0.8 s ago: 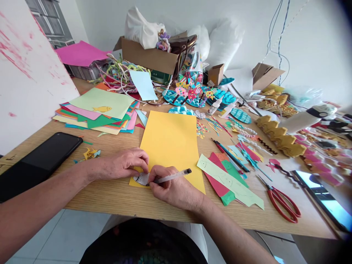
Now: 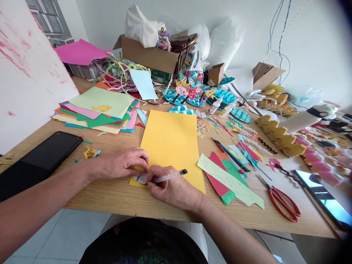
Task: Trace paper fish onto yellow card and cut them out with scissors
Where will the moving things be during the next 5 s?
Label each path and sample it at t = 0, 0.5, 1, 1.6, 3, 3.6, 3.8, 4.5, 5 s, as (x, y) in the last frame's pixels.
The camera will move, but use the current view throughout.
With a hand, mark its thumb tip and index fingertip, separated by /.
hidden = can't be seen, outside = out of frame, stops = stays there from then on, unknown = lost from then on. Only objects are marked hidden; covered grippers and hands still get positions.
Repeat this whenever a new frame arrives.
clear pen with black tip and end: (166, 177) (164, 179) (163, 179) (159, 178) (158, 180) (161, 181) (174, 193) (172, 191) (169, 185)
left hand: (144, 173)/(146, 177) (144, 173)/(146, 177) (143, 172)/(146, 177) (144, 172)/(142, 178) (143, 170)/(141, 176) (142, 169)/(141, 178) (143, 170)/(145, 177) (124, 176)/(138, 183) (133, 196)/(145, 186)
right hand: (153, 185)/(148, 187) (151, 185)/(145, 186) (148, 184)/(143, 185) (143, 183)/(140, 184) (139, 180)/(137, 180) (141, 181)/(139, 182) (150, 181)/(145, 181) (154, 177)/(150, 177) (151, 176)/(148, 177)

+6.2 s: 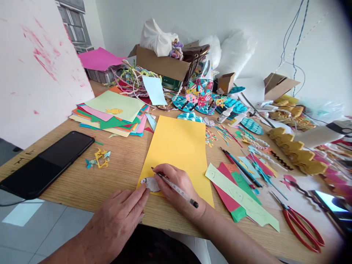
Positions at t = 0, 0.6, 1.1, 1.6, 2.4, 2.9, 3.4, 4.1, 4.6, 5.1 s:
clear pen with black tip and end: (174, 187) (174, 192) (174, 192) (174, 192) (165, 178) (164, 181) (164, 182) (165, 181) (166, 178) (167, 177)
right hand: (157, 175)/(152, 174) (157, 178)/(152, 176) (157, 179)/(152, 177) (157, 179)/(152, 177) (147, 183)/(144, 184) (148, 184)/(143, 186) (148, 184)/(143, 185) (148, 183)/(144, 184) (149, 181)/(146, 183) (150, 180)/(148, 182)

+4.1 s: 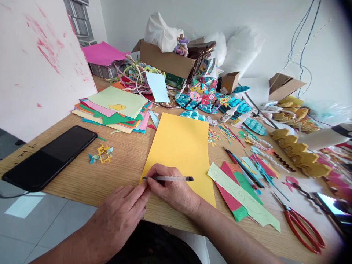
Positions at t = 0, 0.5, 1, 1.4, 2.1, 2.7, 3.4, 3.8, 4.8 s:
clear pen with black tip and end: (168, 178) (169, 176) (170, 174) (168, 176) (168, 174) (172, 172) (174, 172) stops
left hand: (143, 201)/(154, 189) (143, 201)/(153, 189) (143, 201)/(155, 188) (142, 201)/(154, 189) (142, 201)/(155, 189) (143, 199)/(158, 186) (147, 198)/(155, 186) (147, 198)/(155, 185) (140, 194)/(157, 183)
right hand: (151, 180)/(147, 181) (152, 178)/(149, 179) (153, 177)/(151, 178) (151, 181)/(148, 182) (151, 178)/(148, 179) (155, 176)/(154, 178) (159, 176)/(159, 178) stops

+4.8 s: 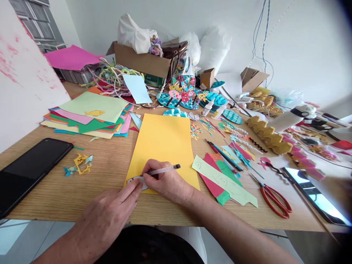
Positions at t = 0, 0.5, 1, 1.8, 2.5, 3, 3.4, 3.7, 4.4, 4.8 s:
clear pen with black tip and end: (159, 171) (160, 171) (162, 171) (163, 171) (164, 172) (164, 171) (167, 173) (167, 173) (173, 177) (175, 177)
left hand: (125, 198)/(143, 184) (127, 199)/(145, 186) (127, 196)/(143, 184) (126, 197)/(144, 185) (129, 196)/(144, 185) (125, 195)/(145, 185) (126, 196)/(144, 185) (127, 195)/(146, 184) (129, 196)/(149, 184) (134, 195)/(149, 185)
right hand: (145, 178)/(145, 179) (147, 177)/(146, 179) (147, 178)/(147, 179) (149, 176)/(148, 178) (149, 176)/(149, 179) (150, 176)/(150, 179) (152, 177)/(151, 179) (152, 177)/(151, 180) (158, 181)/(158, 184) (160, 183)/(160, 185)

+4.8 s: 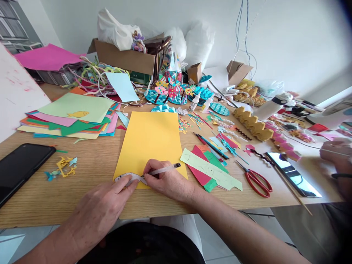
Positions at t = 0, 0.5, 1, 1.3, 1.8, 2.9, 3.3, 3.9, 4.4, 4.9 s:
clear pen with black tip and end: (161, 170) (161, 170) (163, 169) (165, 169) (166, 168) (168, 170) (167, 172) (168, 170) (168, 172) (166, 176)
left hand: (120, 191)/(137, 181) (127, 191)/(139, 182) (131, 188)/(142, 180) (135, 187)/(142, 180) (137, 186)/(144, 178) (138, 186)/(144, 177) (138, 186)/(144, 177) (138, 186)/(144, 178) (137, 187)/(144, 179) (137, 189)/(143, 182)
right hand: (147, 177)/(146, 179) (147, 177)/(147, 179) (150, 175)/(150, 177) (151, 174)/(151, 175) (153, 173)/(153, 174) (155, 172)/(154, 174) (154, 175)/(153, 176) (156, 173)/(154, 174) (154, 174)/(153, 176) (152, 178)/(150, 180)

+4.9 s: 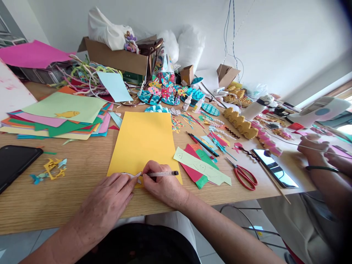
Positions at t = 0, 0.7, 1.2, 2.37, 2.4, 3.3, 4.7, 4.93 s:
clear pen with black tip and end: (159, 174) (162, 170) (161, 171) (161, 183) (161, 183) (163, 186) (162, 182) (164, 185)
right hand: (146, 177)/(143, 178) (148, 173)/(148, 175) (148, 173)/(147, 175) (148, 183)/(144, 185) (148, 184)/(144, 185) (149, 187)/(145, 189) (146, 182)/(144, 185) (148, 186)/(146, 188)

